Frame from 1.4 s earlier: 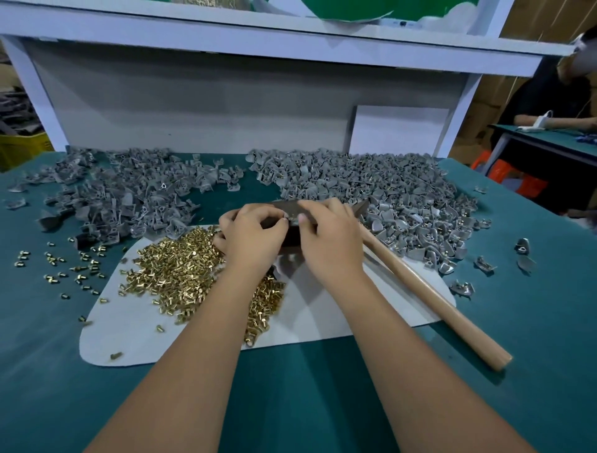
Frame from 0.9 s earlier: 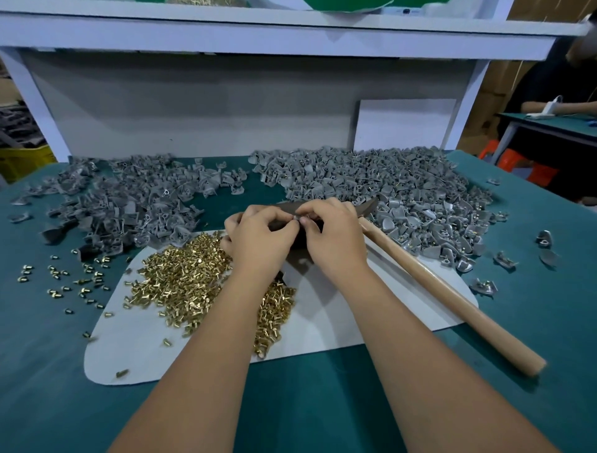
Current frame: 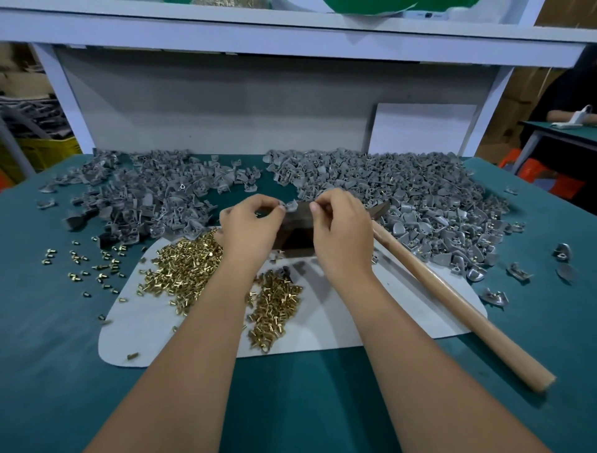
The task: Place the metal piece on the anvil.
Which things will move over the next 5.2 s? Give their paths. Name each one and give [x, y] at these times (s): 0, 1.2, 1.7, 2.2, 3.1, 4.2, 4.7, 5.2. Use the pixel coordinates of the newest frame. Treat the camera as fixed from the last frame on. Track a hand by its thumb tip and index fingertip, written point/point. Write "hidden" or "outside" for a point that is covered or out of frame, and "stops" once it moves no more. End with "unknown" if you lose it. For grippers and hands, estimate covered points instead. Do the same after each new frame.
small grey metal bracket: [290, 205] [232, 188] [271, 196] [275, 204] [297, 219] stops
left hand: [282, 203]/[285, 206] [227, 190]/[227, 178] [264, 191]/[265, 186] [267, 198]/[270, 193] [292, 215]/[296, 214] [296, 218]/[298, 215] [298, 216]/[297, 221] [295, 219]/[295, 219]
right hand: [313, 202]/[314, 208] [233, 269]/[234, 271] [309, 198]/[307, 203] [333, 202]/[330, 207] [302, 212]/[297, 213] [298, 211]/[294, 212] [301, 212]/[297, 216] [301, 211]/[292, 198]

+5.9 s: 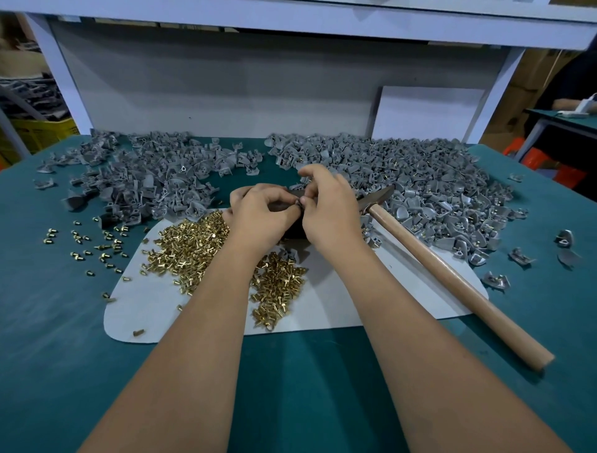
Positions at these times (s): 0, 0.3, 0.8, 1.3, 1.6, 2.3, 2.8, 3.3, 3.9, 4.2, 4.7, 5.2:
right hand: [307, 196]/[299, 168] [305, 199]/[299, 168] [306, 202]/[300, 178] [307, 195]/[305, 162] [303, 198]/[304, 167] [304, 201]/[302, 202] [307, 198]/[302, 201] [316, 189]/[305, 197] [306, 196]/[301, 197] [308, 197]/[304, 200] [310, 198]/[305, 200] [325, 188]/[309, 180]

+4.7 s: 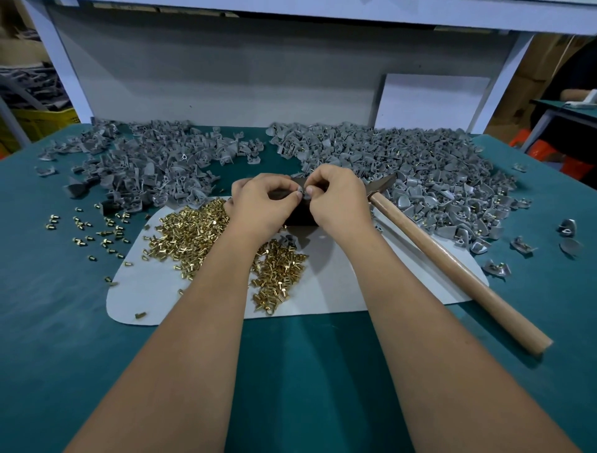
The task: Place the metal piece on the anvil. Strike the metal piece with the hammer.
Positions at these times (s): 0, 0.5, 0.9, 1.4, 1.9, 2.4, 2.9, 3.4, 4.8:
wooden-handled hammer: [447, 262] [447, 262] [447, 262] [447, 262] [447, 262] [447, 262] [440, 256] [425, 219] [399, 233]
right hand: [310, 186]/[305, 188] [326, 176]/[310, 167] [311, 183]/[304, 181] [308, 186]/[303, 188] [307, 184]/[302, 189] [341, 172]/[330, 164] [402, 219]/[414, 230] [380, 192]/[372, 142] [355, 212]/[336, 150]

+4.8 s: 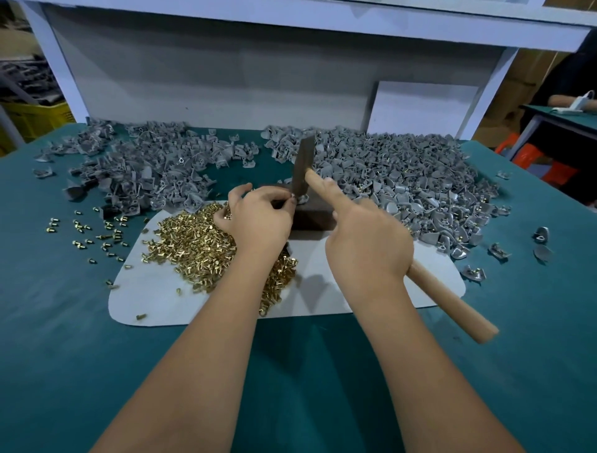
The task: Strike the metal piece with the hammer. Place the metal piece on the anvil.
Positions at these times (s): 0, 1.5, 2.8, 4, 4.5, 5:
wooden-handled hammer: [382, 243] [402, 235] [414, 269] stops
right hand: [344, 220]/[327, 163] [373, 214]/[369, 161] [302, 197]/[298, 198] [311, 204]/[303, 186] [297, 200]/[297, 192] [325, 194]/[352, 161]

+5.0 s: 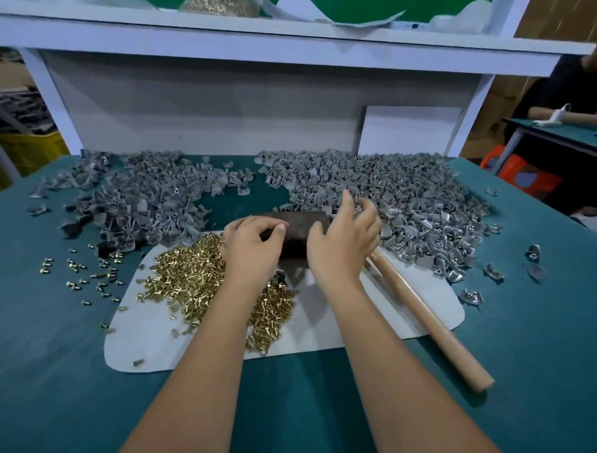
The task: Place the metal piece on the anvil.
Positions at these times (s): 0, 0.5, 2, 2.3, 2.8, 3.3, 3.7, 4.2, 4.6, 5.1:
small grey metal bracket: hidden hidden [235, 209] [276, 223] [294, 227] [293, 225] [291, 228] [294, 230] [294, 230] [314, 214]
left hand: [280, 220]/[288, 222] [180, 241]/[175, 211] [228, 211]/[228, 196] [270, 219]/[274, 206] [288, 217]/[295, 207] [295, 223]/[296, 219] [250, 209]/[253, 214] [285, 224]/[290, 221] [284, 222]/[290, 219] [281, 218]/[286, 208]
right hand: [320, 223]/[345, 189] [226, 273]/[219, 249] [267, 237]/[258, 226] [315, 217]/[311, 199] [311, 218]/[310, 206] [294, 223]/[292, 214] [329, 213]/[324, 207] [309, 217]/[302, 210] [314, 214]/[308, 213] [324, 200]/[318, 201]

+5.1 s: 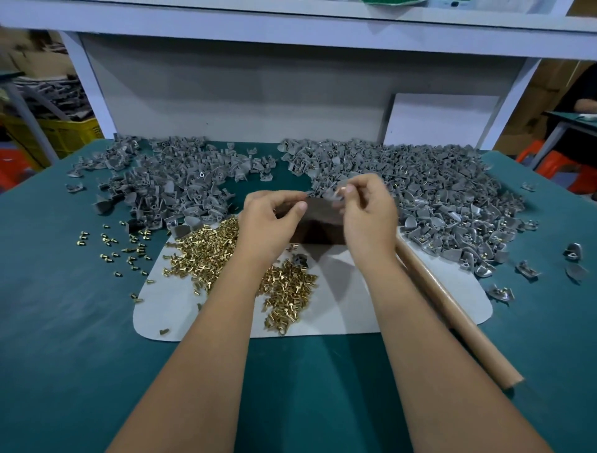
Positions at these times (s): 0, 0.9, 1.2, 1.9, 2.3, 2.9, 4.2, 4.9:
small grey metal bracket: [337, 198] [267, 226] hidden hidden hidden hidden hidden hidden
small grey metal bracket: hidden hidden [206, 199] [271, 210] [311, 217] [300, 212] [312, 213] [311, 214]
left hand: [303, 202]/[308, 192] [177, 219]/[189, 204] [200, 198]/[200, 185] [300, 219]/[305, 190] [302, 223]/[315, 168] [292, 219]/[307, 183] [304, 214]/[307, 201] [303, 210]/[306, 208]
right hand: [347, 185]/[341, 185] [279, 217]/[276, 219] [302, 208]/[296, 207] [326, 206]/[320, 204] [329, 205]/[323, 202] [331, 205]/[325, 203] [321, 204]/[315, 205] [315, 203]/[311, 205]

